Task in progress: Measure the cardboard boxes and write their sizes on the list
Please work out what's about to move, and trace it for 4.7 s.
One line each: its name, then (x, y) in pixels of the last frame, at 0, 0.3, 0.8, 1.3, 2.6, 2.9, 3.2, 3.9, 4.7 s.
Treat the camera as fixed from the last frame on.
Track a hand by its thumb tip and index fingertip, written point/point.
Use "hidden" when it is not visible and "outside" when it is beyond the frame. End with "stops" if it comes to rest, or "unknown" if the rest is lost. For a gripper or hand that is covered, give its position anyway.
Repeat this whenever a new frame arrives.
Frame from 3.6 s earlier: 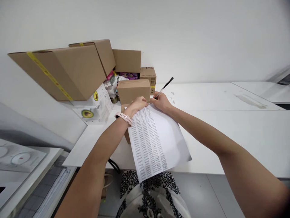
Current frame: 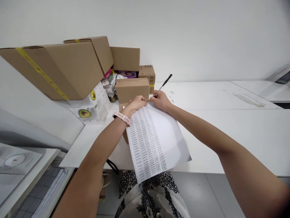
printed paper list: (155, 141) (154, 141) (155, 141) (155, 141) (155, 141) (155, 141) (155, 139) (204, 119) (188, 133)
black-capped pen: (162, 87) (163, 86) (163, 86) (164, 86) (163, 86) (166, 86) (189, 105) (274, 158) (204, 146)
left hand: (148, 105)/(145, 103) (148, 105)/(145, 103) (148, 105)/(145, 103) (148, 105)/(145, 103) (148, 105)/(145, 103) (148, 105)/(146, 102) (147, 106)/(145, 103) (110, 102)/(111, 92) (111, 146)/(107, 139)
right hand: (152, 100)/(154, 99) (152, 99)/(154, 99) (152, 99)/(154, 99) (153, 99)/(155, 98) (153, 99)/(155, 98) (153, 96)/(156, 96) (176, 93)/(177, 100) (225, 131)/(247, 139) (206, 139)/(201, 129)

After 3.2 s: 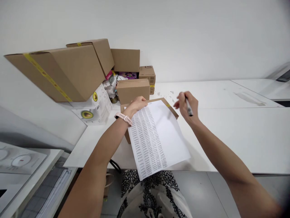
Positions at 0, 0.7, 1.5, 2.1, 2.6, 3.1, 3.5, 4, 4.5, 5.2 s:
printed paper list: (156, 139) (206, 119) (190, 134) (190, 148) stops
black-capped pen: (188, 105) (270, 154) (204, 145) (221, 161) stops
cardboard box with yellow tape: (127, 133) (127, 133) (127, 133) (151, 122) (148, 127) stops
yellow tape measure: hidden (109, 151) (109, 146) (119, 150) (139, 152) (142, 149) (127, 135) (114, 124) (112, 123) (109, 122)
left hand: (148, 106)/(146, 103) (112, 103)/(113, 93) (113, 145)/(108, 139) (119, 145)/(124, 134) (138, 155)/(138, 125) (143, 148)/(145, 128) (131, 135)/(136, 125) (117, 119)/(122, 118) (118, 116)/(118, 117) (119, 122)/(117, 121)
right hand: (176, 93)/(177, 100) (224, 130)/(245, 137) (206, 138)/(201, 128) (175, 125)/(175, 116) (157, 131)/(157, 136) (147, 140)/(151, 144) (169, 116)/(173, 122) (169, 108)/(174, 113) unknown

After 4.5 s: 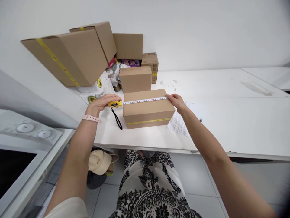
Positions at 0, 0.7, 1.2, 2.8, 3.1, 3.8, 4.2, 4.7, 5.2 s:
yellow tape measure: (115, 104) (113, 103) (113, 103) (149, 164) (157, 140) (156, 132) (154, 131) (153, 132) (152, 128)
left hand: (121, 100)/(121, 101) (121, 105)/(120, 105) (122, 106)/(121, 105) (152, 146)/(158, 142) (161, 127)/(157, 119) (161, 120)/(155, 114) (158, 119)/(155, 114) (158, 120)/(153, 114) (153, 120)/(151, 116)

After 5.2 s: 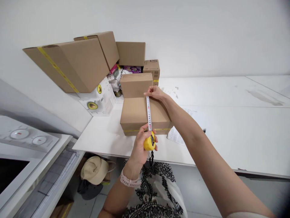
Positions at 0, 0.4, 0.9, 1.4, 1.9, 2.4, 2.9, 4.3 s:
cardboard box with yellow tape: (145, 116) (145, 116) (147, 117) (148, 123) stops
yellow tape measure: (150, 142) (123, 150) (119, 146) (98, 139) (138, 159) (146, 143) (154, 153) (153, 144)
left hand: (151, 132)/(150, 126) (124, 143)/(124, 138) (121, 140)/(121, 138) (100, 130)/(103, 130) (146, 149)/(143, 149) (150, 132)/(150, 132) (157, 139)/(157, 136) (159, 137)/(154, 134)
right hand: (145, 93)/(151, 93) (177, 94)/(178, 96) (169, 133)/(168, 126) (175, 119)/(177, 115) (149, 92)/(147, 88) (147, 100)/(151, 100) (158, 112)/(156, 110) (149, 104)/(150, 104)

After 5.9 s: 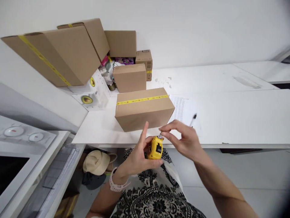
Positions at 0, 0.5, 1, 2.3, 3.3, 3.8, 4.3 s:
printed paper list: (183, 111) (183, 111) (183, 111) (187, 128) (182, 120) (178, 113) (154, 120)
black-capped pen: (193, 121) (193, 123) (204, 120) (204, 131) (215, 130) (223, 129) (202, 116)
cardboard box with yellow tape: (144, 109) (144, 109) (144, 109) (140, 96) (140, 97) (138, 112) (163, 97)
yellow tape measure: (156, 148) (103, 128) (107, 121) (106, 124) stops
left hand: (162, 162)/(146, 122) (111, 129)/(97, 120) (110, 121)/(100, 114) (143, 91)/(139, 80) (140, 82)/(135, 88) (142, 84)/(142, 87) (144, 104)/(144, 90)
right hand: (164, 135)/(162, 134) (189, 118)/(195, 118) (203, 119)/(201, 115) (193, 132)/(199, 129) unknown

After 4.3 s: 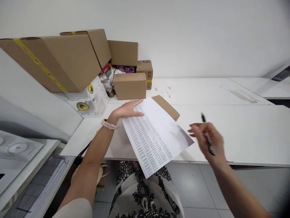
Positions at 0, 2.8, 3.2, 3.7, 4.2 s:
black-capped pen: (207, 134) hidden (161, 91) stops
left hand: (144, 115)/(145, 100) (138, 104)/(144, 99) stops

